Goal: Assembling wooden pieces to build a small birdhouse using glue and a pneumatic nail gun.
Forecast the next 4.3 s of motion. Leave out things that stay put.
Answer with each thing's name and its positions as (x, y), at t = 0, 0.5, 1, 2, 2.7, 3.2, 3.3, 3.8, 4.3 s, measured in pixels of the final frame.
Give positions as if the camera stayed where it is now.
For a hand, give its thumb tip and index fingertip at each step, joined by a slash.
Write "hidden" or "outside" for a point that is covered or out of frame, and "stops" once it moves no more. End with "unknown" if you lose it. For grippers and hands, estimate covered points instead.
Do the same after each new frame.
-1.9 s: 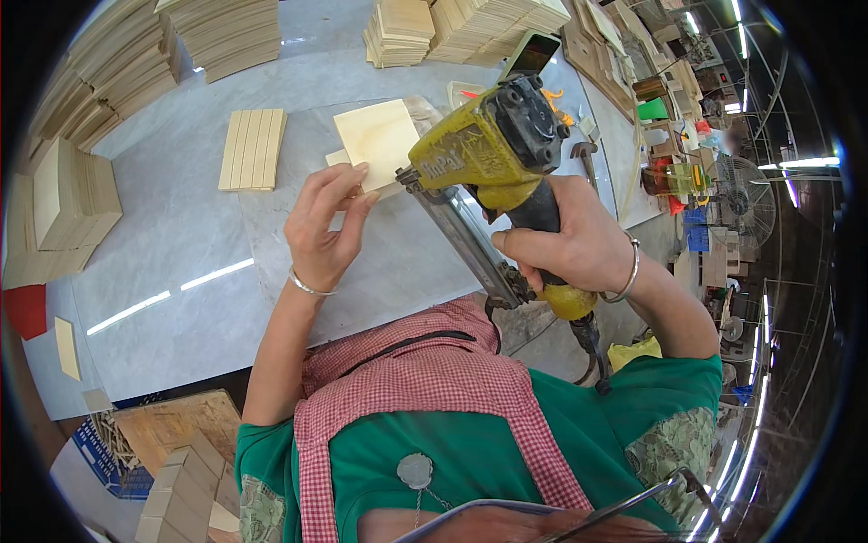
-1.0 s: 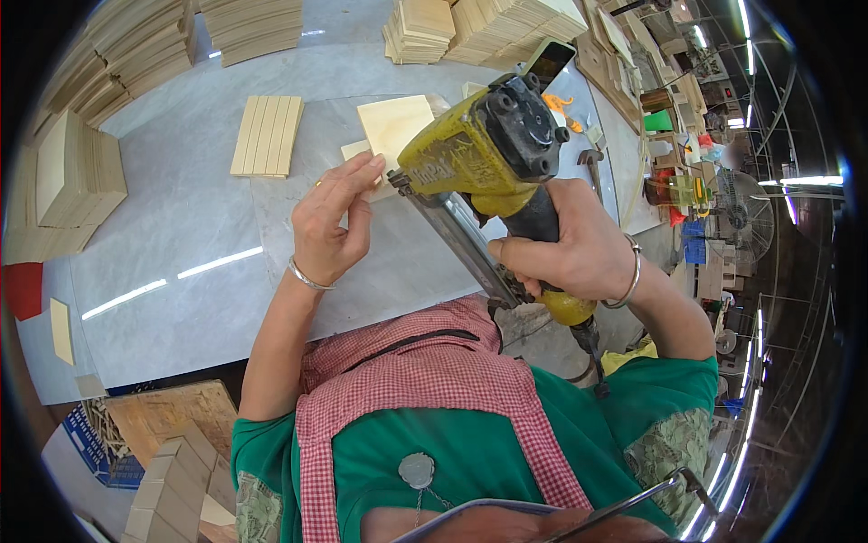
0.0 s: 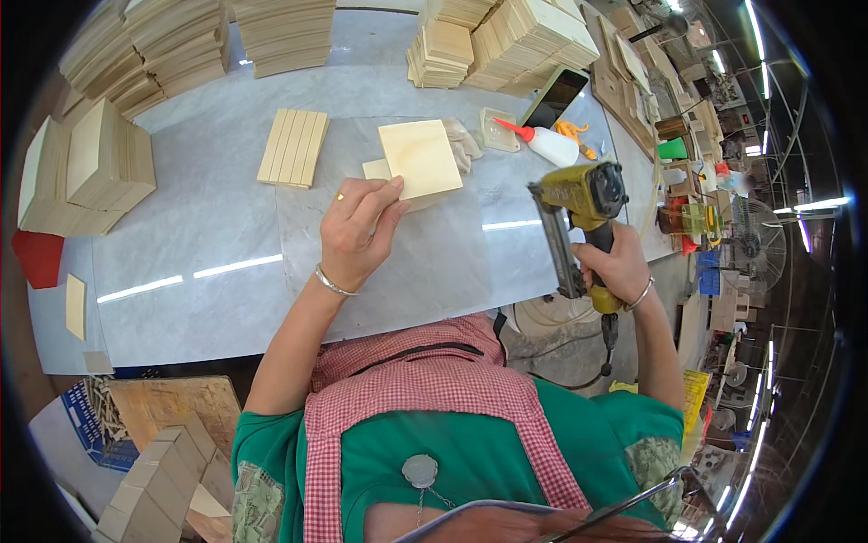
U-shaped wooden frame: (415, 167) (407, 179) (414, 197) (378, 206) stops
white glue bottle with red nozzle: (548, 144) (548, 144) (567, 139) (586, 149) (474, 181) (418, 165) (413, 164) (408, 137) (402, 109)
left hand: (399, 203)/(401, 182) (378, 206)/(374, 192) (410, 209)/(410, 196) (386, 230)/(396, 211) (294, 253)/(287, 237) stops
right hand: (575, 251)/(580, 247) (563, 232)/(587, 214) (560, 159)/(571, 141) (586, 145)/(585, 132) (501, 162)/(494, 128) (470, 154)/(469, 123) (468, 157)/(469, 122) unknown

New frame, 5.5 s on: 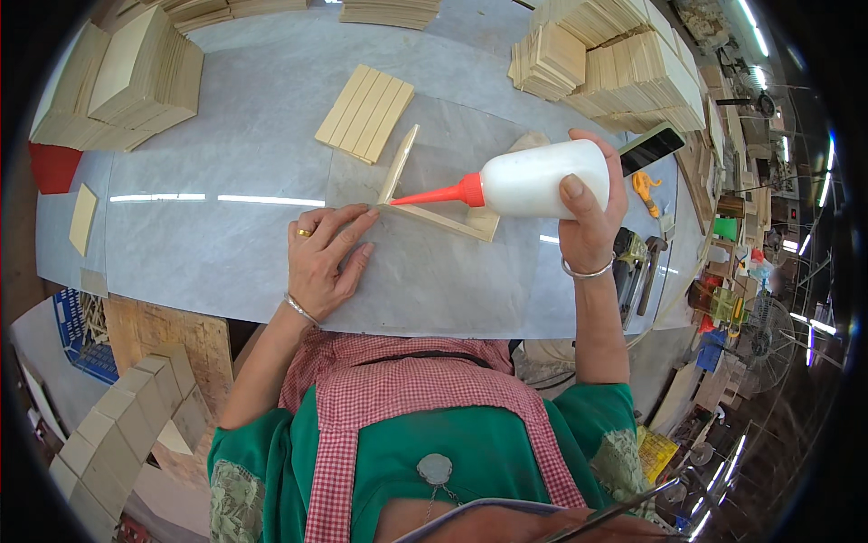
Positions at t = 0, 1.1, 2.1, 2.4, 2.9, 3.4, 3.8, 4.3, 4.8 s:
white glue bottle with red nozzle: (537, 181) (590, 226) (610, 203) (612, 191) (596, 205) (574, 209) (585, 209) (589, 212) (607, 222)
left hand: (366, 247)/(374, 213) (361, 243)/(369, 206) (355, 246)/(364, 212) (354, 246)/(364, 210) (364, 232)/(361, 191) (374, 246)/(373, 214) outside outside unknown
right hand: (565, 181)/(577, 134) (616, 232)/(633, 190) (641, 204)/(652, 177) (645, 190)/(651, 168) (636, 202)/(616, 197) (612, 205)/(613, 200) (617, 217)/(626, 207) (606, 224)/(615, 214) (599, 210)/(602, 202)

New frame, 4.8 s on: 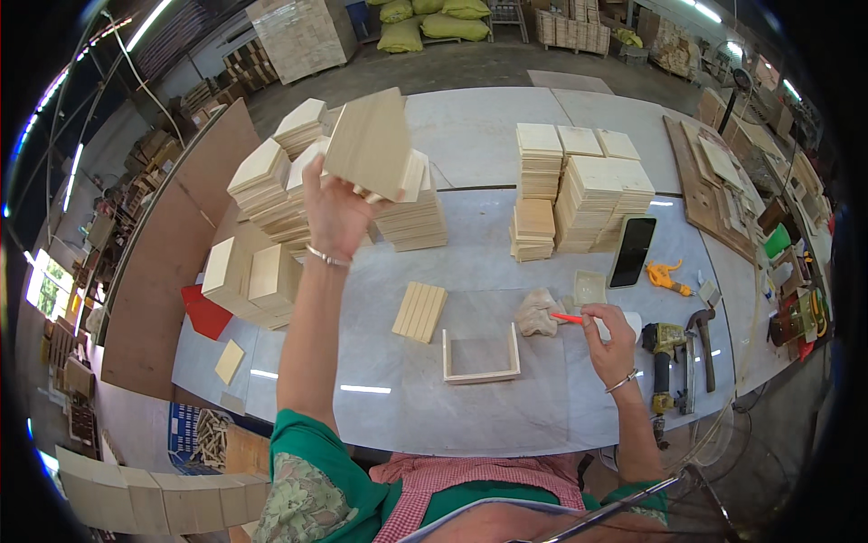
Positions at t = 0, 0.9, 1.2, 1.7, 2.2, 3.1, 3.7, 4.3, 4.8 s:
house-shaped wooden panel: (369, 144) (474, 283) (475, 293) (476, 303) (475, 306) (464, 320) (475, 324) stops
left hand: (332, 156)/(364, 148) (426, 322)/(453, 290) (484, 360)/(466, 309) (432, 342)/(429, 323) (433, 345)/(428, 321) (432, 344)/(444, 331) (440, 359)/(434, 330) (446, 370)/(434, 338) (447, 376)/(435, 342)
right hand: (586, 319)/(586, 312) (477, 322)/(472, 311) (497, 325)/(487, 319) (516, 315)/(507, 322) (516, 318)/(512, 318) (497, 316)/(492, 315) (512, 320)/(510, 317) (516, 318)/(519, 314) (516, 320)/(518, 317)

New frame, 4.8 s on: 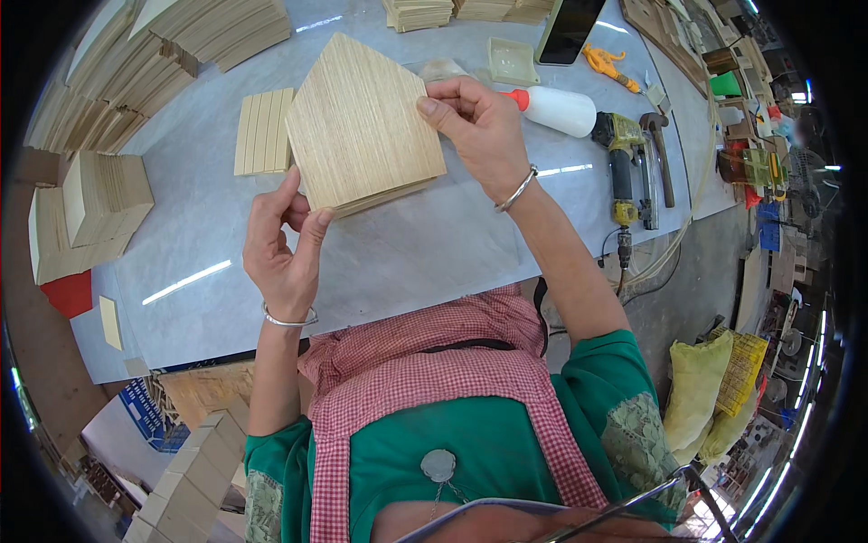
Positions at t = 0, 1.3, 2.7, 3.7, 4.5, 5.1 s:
left hand: (330, 214)/(297, 169) (326, 216)/(310, 193) (320, 214)/(316, 194) stops
right hand: (420, 106)/(422, 103) (448, 185)/(446, 170) (451, 185)/(442, 176) (499, 176)/(501, 162) (437, 190)/(437, 176) (432, 190)/(438, 177)

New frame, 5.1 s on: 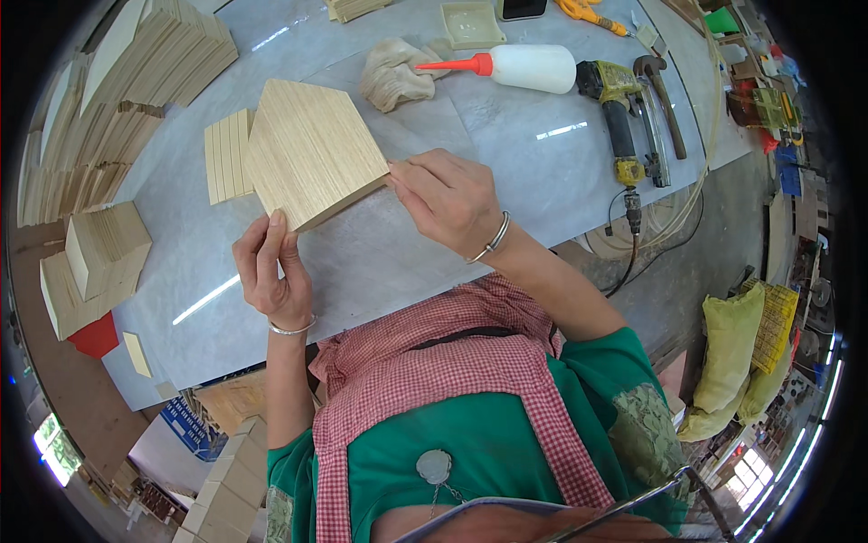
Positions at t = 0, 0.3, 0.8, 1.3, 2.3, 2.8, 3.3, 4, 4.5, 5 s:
yellow pneumatic nail gun: (621, 119) (621, 119) (618, 106) (525, 154) (425, 190) (410, 199) (368, 230) (361, 233) (439, 214) (486, 172)
U-shaped wooden frame: (343, 205) (343, 205) (343, 205) (343, 205) (343, 205) (343, 205) (343, 205) (343, 205) (307, 192) (382, 216)
house-shaped wooden panel: (312, 151) (311, 152) (311, 151) (311, 150) (305, 149) (304, 148) (295, 149) (297, 141) (306, 154) (336, 167)
left hand: (287, 230)/(278, 214) (289, 228)/(278, 212) (302, 222)/(286, 207) (307, 218)/(288, 204) (310, 220)/(289, 204) (315, 220)/(288, 203) (290, 236)/(287, 207) (297, 238)/(290, 202) (280, 194)/(257, 151) (357, 222)/(306, 194)
right hand: (396, 182)/(396, 168) (540, 120)/(553, 88) (613, 133)/(641, 105) (513, 225)/(529, 203) (428, 281)/(458, 244) (411, 284)/(443, 250) (382, 301)/(406, 280) (373, 304)/(391, 270) (437, 291)/(462, 272) (489, 245)/(520, 236)

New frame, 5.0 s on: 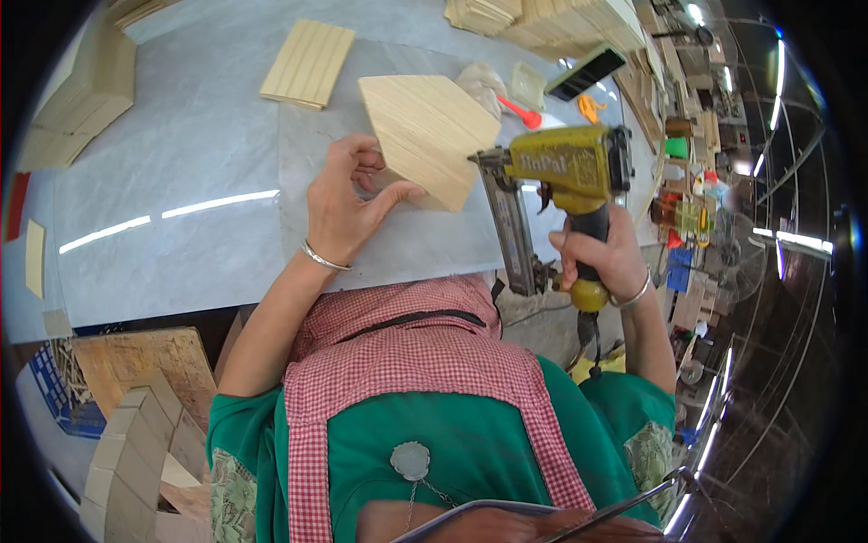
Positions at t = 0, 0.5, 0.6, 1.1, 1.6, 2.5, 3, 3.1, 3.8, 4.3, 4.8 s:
yellow pneumatic nail gun: (563, 194) (565, 203) (566, 204) (556, 239) (551, 242) (520, 224) (517, 224) (521, 221) (611, 217) (600, 190) (588, 179)
U-shaped wooden frame: (414, 194) (427, 197) (428, 196) (412, 191) (412, 191) (412, 191) (412, 191) (412, 191) (412, 191) (407, 194) (391, 190)
house-shaped wooden panel: (430, 134) (435, 141) (435, 141) (435, 136) (437, 136) (435, 127) (435, 126) (436, 127) (441, 139) (436, 137) (456, 140)
left hand: (416, 188)/(385, 141) (400, 184)/(409, 162) (401, 184)/(410, 162) (396, 183)/(409, 161) (398, 182)/(412, 162) (369, 186)/(414, 163) (359, 188)/(413, 162) (362, 190)/(411, 165) (409, 205)/(406, 165) (443, 201)/(414, 172) (431, 142)/(431, 121)
right hand: (553, 238)/(568, 239) (550, 242)/(555, 232) (549, 242)/(559, 240) (543, 285)/(546, 273) (538, 291)/(549, 287) (508, 283)/(510, 263) (507, 284)/(513, 267) (510, 282)/(518, 270) (599, 232)/(602, 229) (590, 206)/(602, 195) (580, 195)/(602, 185)

